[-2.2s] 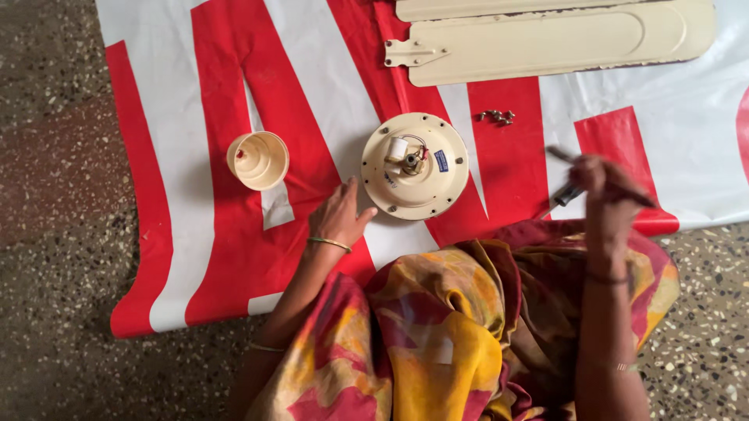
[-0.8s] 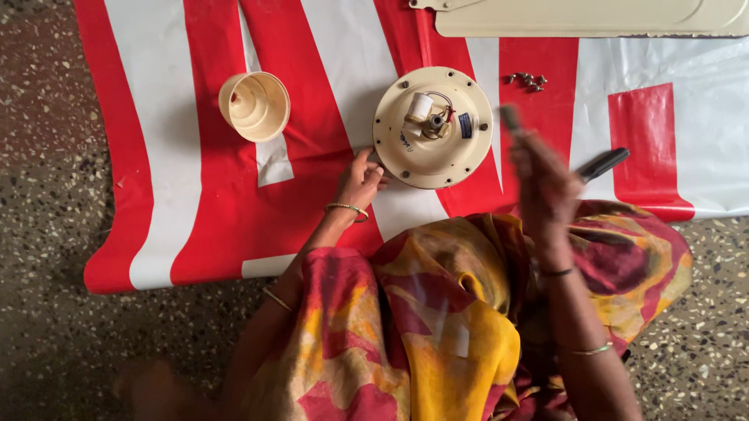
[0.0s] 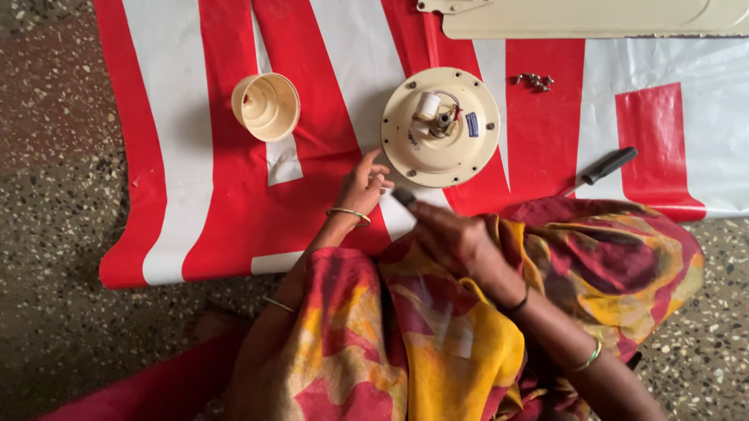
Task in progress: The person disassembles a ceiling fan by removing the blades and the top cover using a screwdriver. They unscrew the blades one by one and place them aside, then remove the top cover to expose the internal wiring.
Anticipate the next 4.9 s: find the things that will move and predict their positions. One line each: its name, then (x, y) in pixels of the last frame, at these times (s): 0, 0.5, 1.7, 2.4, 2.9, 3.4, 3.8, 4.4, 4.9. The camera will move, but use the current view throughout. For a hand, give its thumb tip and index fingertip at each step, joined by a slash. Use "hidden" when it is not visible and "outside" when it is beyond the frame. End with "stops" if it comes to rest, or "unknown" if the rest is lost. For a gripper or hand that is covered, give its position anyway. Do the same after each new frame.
small paintbrush with dark red handle: (435, 222) (481, 77) (466, 66) (478, 174) (476, 175) (431, 179) (435, 57) (519, 182) (499, 198)
left hand: (379, 176)/(381, 150) (381, 181)/(388, 160) (370, 175)/(371, 162) (374, 172)/(378, 162) (365, 170)/(373, 164) (362, 168)/(370, 162) (351, 174)/(361, 168) (355, 176)/(366, 170) (359, 176)/(371, 172)
right hand: (435, 237)/(427, 210) (464, 74)/(464, 67) (439, 60)/(448, 63) (459, 185)/(463, 182) (460, 187)/(454, 181) (411, 192)/(405, 186) (425, 62)/(430, 58) (505, 183)/(504, 176) (487, 199)/(488, 186)

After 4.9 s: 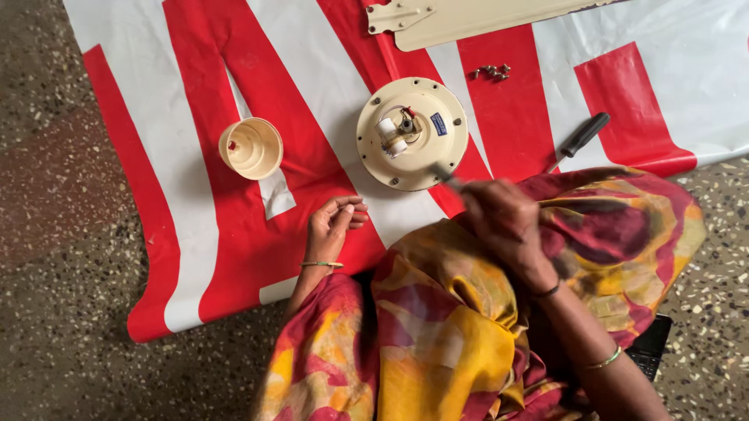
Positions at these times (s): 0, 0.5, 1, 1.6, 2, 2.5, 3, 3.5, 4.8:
small paintbrush with dark red handle: (477, 199) (468, 185) (442, 207) (460, 95) (408, 92) (373, 101) (433, 196) (458, 177) (493, 81)
right hand: (466, 202)/(464, 189) (464, 187)/(461, 176) (439, 216)/(433, 202) (445, 86)/(447, 88) (398, 92)/(399, 94) (361, 100)/(368, 105) (424, 229)/(429, 220) (457, 194)/(450, 188) (475, 89)/(474, 85)

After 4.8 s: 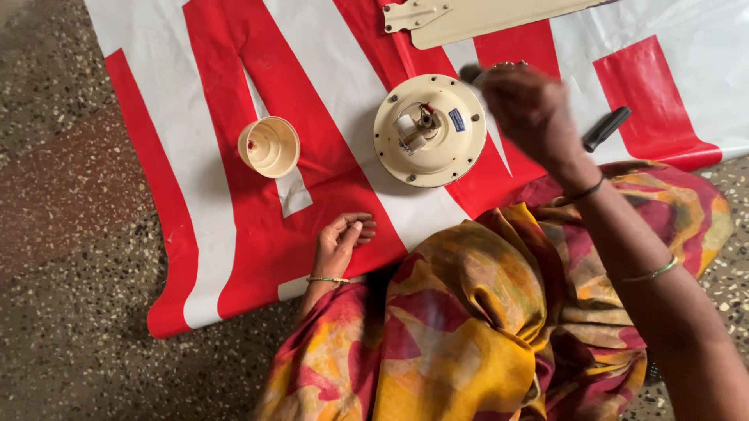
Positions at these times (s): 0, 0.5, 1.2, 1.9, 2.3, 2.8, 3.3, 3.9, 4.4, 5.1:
small paintbrush with dark red handle: (506, 85) (500, 99) (487, 96) (403, 87) (453, 118) (529, 166) (682, 106) (711, 87) (679, 73) hidden
left hand: (358, 222)/(369, 216) (361, 222)/(371, 216) (358, 225)/(369, 220) (362, 232)/(371, 225) (361, 229)/(370, 224) (362, 230)/(372, 223) (368, 233)/(378, 228) stops
right hand: (488, 93)/(486, 90) (491, 92)/(496, 99) (474, 94)/(488, 98) (396, 68)/(412, 83) (364, 154)/(378, 150) (519, 165)/(511, 165) (668, 112)/(656, 105) (664, 113)/(663, 106) (529, 106)/(525, 84) (425, 13)/outside

